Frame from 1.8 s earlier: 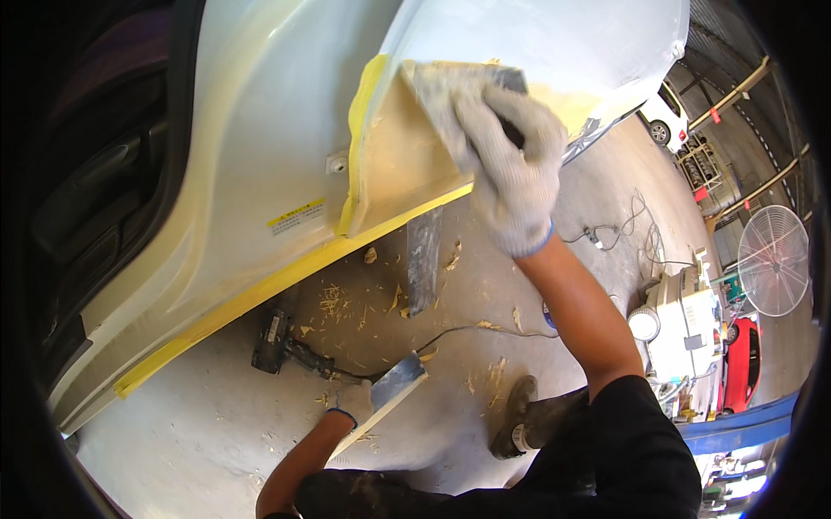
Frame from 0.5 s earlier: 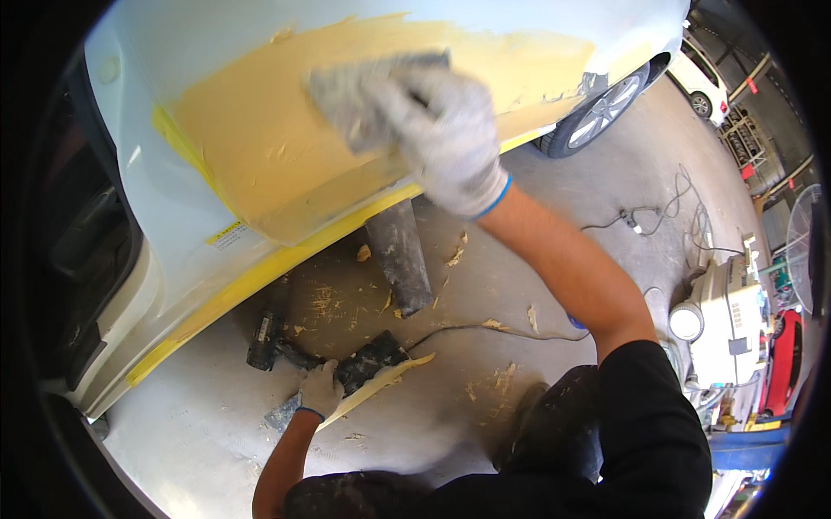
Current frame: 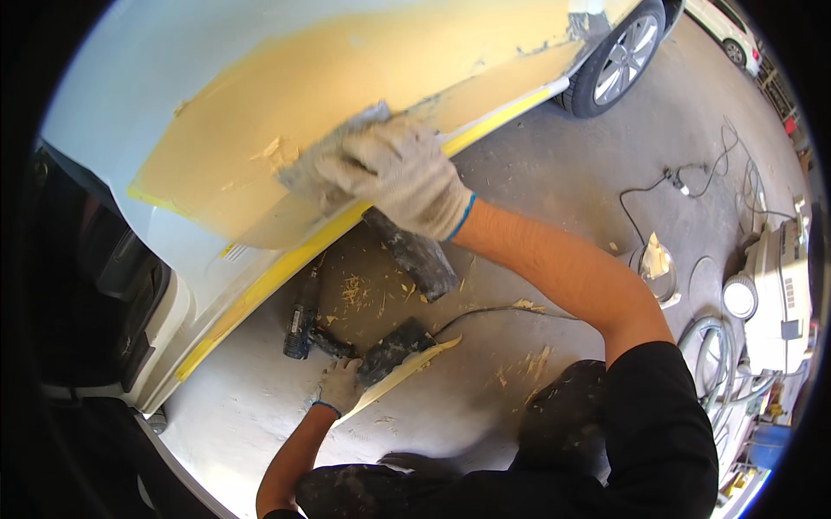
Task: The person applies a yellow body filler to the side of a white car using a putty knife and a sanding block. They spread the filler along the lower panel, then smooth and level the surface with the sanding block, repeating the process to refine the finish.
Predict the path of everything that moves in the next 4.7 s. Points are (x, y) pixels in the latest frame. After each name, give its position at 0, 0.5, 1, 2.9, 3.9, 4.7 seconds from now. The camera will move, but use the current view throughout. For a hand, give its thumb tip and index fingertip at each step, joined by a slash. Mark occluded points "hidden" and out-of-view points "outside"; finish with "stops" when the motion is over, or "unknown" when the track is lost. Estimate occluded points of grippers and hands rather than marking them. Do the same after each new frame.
small metal filler spreader: (331, 158) (310, 208) (297, 191) (688, 255) (256, 243) (277, 244)
left hand: (358, 383)/(359, 362) (353, 395)/(357, 375) (373, 397)/(376, 380) (648, 288)/(628, 299) (264, 276)/(294, 270) (290, 269)/(306, 261)
right hand: (355, 172)/(329, 162) (323, 225)/(301, 216) (340, 200)/(300, 182) (695, 267)/(690, 255) (287, 266)/(251, 250) (305, 265)/(276, 259)

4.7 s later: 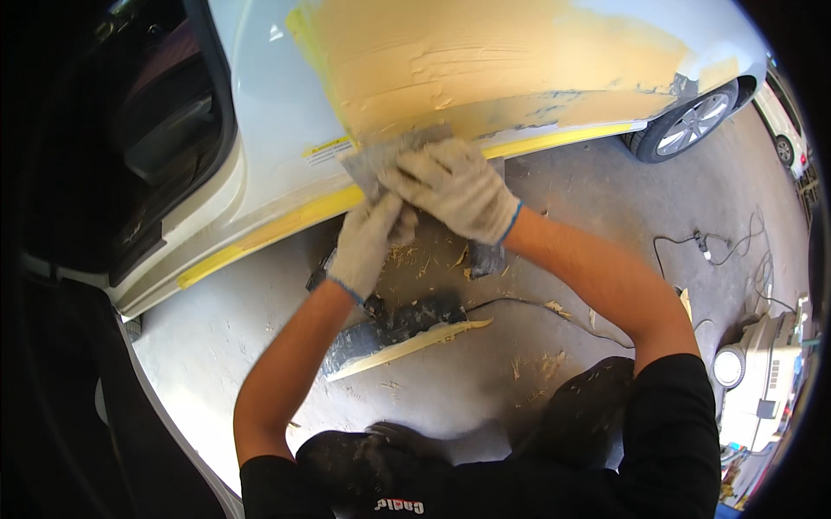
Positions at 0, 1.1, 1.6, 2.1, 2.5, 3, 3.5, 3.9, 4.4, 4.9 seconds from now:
small metal filler spreader: (390, 158) (377, 149) (389, 170) (643, 255) (695, 329) (668, 329) hidden hidden hidden (675, 337)
long dark metal smoothing blade: (396, 332) (396, 332) (396, 332) (396, 332) (396, 332) (403, 328) (395, 331) (425, 321) (443, 314) (475, 288)
left hand: (392, 188)/(404, 188) (380, 172)/(381, 199) (391, 201)/(389, 223) (476, 308)/(455, 320) (414, 284)/(412, 277) (369, 351)/(353, 325) (341, 324)/(336, 331) (355, 309)/(348, 313) (396, 310)/(375, 316) (426, 278)/(415, 298)
right hand: (416, 188)/(389, 170) (405, 183)/(384, 171) (414, 203)/(391, 190) (670, 266)/(667, 244) (704, 332)/(705, 316) (673, 313)/(671, 300) (534, 285)/(523, 273) (498, 260)/(492, 235) (585, 202)/(576, 186) (559, 329)/(549, 320)

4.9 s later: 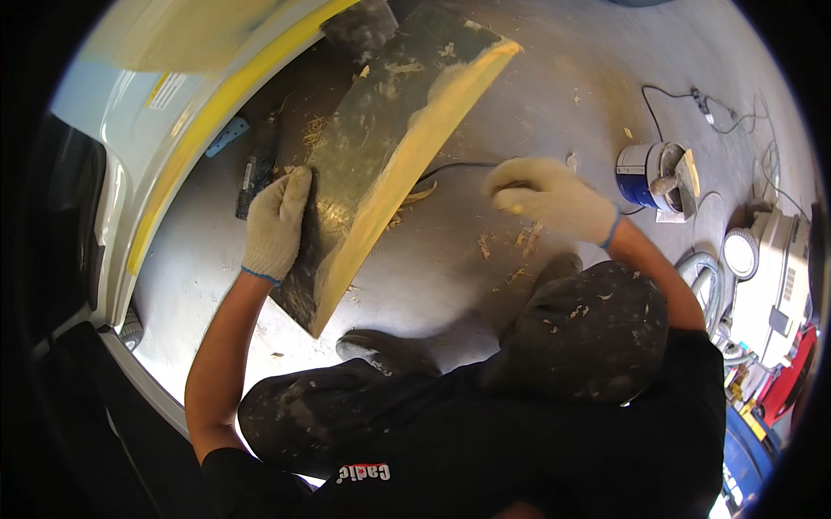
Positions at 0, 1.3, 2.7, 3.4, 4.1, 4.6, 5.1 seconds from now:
long dark metal smoothing blade: (377, 162) (407, 143) (413, 139) (388, 176) hidden hidden (158, 37)
left hand: (305, 169)/(314, 194) (370, 201)/(351, 245) (311, 173)/(307, 204) (330, 183)/(308, 198) unknown
right hand: (504, 198)/(490, 185) (638, 39)/(617, 21) (589, 99)/(558, 79) (521, 87)/(506, 43) unknown

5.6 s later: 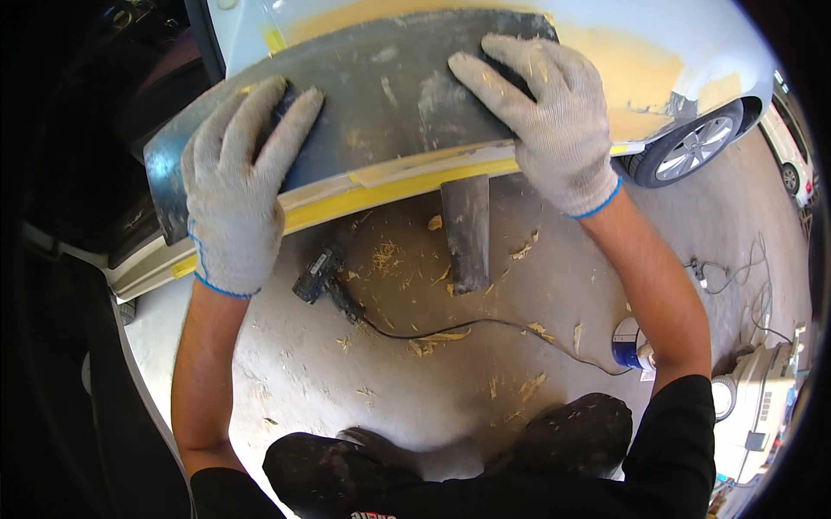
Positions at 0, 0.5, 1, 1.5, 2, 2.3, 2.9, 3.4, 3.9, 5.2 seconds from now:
long dark metal smoothing blade: (357, 104) (351, 91) (354, 85) (356, 89) (370, 134) (393, 186) (352, 84) (370, 184) (337, 96) (341, 96)
left hand: (257, 167)/(314, 103) (265, 146)/(322, 83) (258, 143)/(321, 70) (260, 145)/(323, 74) (320, 169)/(355, 128) (337, 223)/(374, 189) (265, 135)/(312, 74) (321, 218)/(357, 180) (260, 155)/(311, 87) (281, 138)/(316, 75)
right hand: (508, 106)/(457, 70) (504, 85)/(457, 49) (499, 82)/(451, 40) (508, 86)/(446, 43) (492, 129)/(442, 104) (488, 183)/(455, 163) (492, 88)/(427, 44) (472, 174)/(437, 159) (485, 100)/(434, 62) (482, 87)/(432, 44)

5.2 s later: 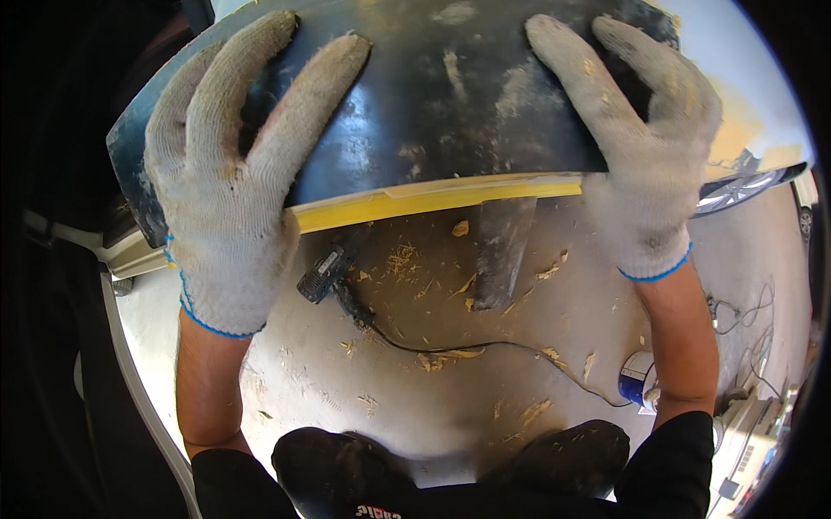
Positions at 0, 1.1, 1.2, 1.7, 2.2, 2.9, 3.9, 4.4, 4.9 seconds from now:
long dark metal smoothing blade: (390, 91) (397, 85) (385, 74) (397, 163) (382, 85) (386, 100) (401, 96) (415, 116) (424, 207)
left hand: (292, 139)/(352, 53) (255, 158)/(334, 69) (247, 148)/(327, 58) (305, 202)/(369, 145) (248, 159)/(332, 62) (302, 151)/(352, 86) (276, 170)/(358, 87) (261, 145)/(328, 86) (362, 236)/(403, 211)
right hand: (587, 114)/(543, 38) (615, 137)/(568, 58) (602, 124)/(549, 47) (564, 172)/(519, 127) (585, 117)/(528, 48) (583, 127)/(522, 60) (622, 148)/(570, 65) (605, 121)/(549, 59) (536, 218)/(508, 193)

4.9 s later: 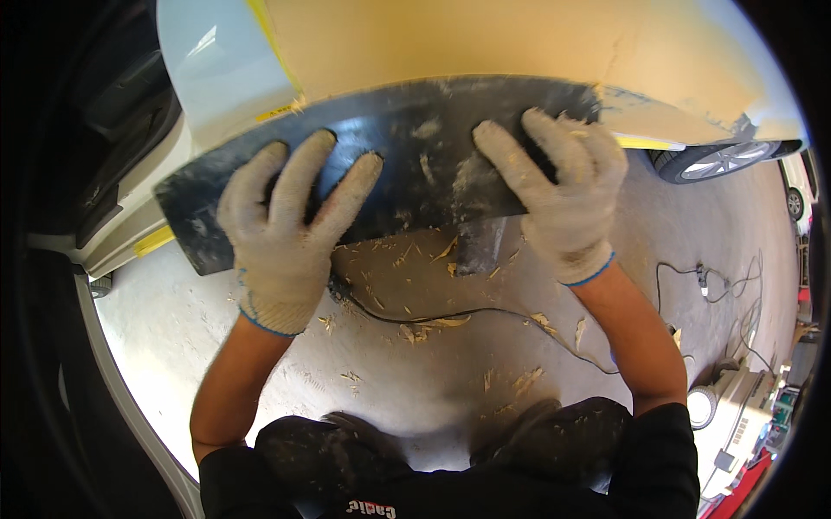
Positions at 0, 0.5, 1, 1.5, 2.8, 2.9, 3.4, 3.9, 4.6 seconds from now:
long dark metal smoothing blade: (387, 158) (387, 217) (396, 168) (398, 180) (386, 155) (383, 150) (386, 149) (385, 149) (384, 141)
left hand: (321, 198)/(363, 165) (323, 256)/(366, 217) (340, 211)/(378, 185) (322, 220)/(356, 199) (305, 205)/(337, 186) (296, 204)/(331, 179) (294, 199)/(334, 177) (306, 197)/(338, 179) (311, 181)/(339, 168)
right hand: (518, 167)/(484, 137) (527, 221)/(495, 193) (520, 176)/(492, 164) (522, 185)/(493, 173) (502, 165)/(475, 158) (502, 159)/(473, 152) (504, 156)/(474, 150) (506, 152)/(475, 145) (490, 138)/(466, 139)

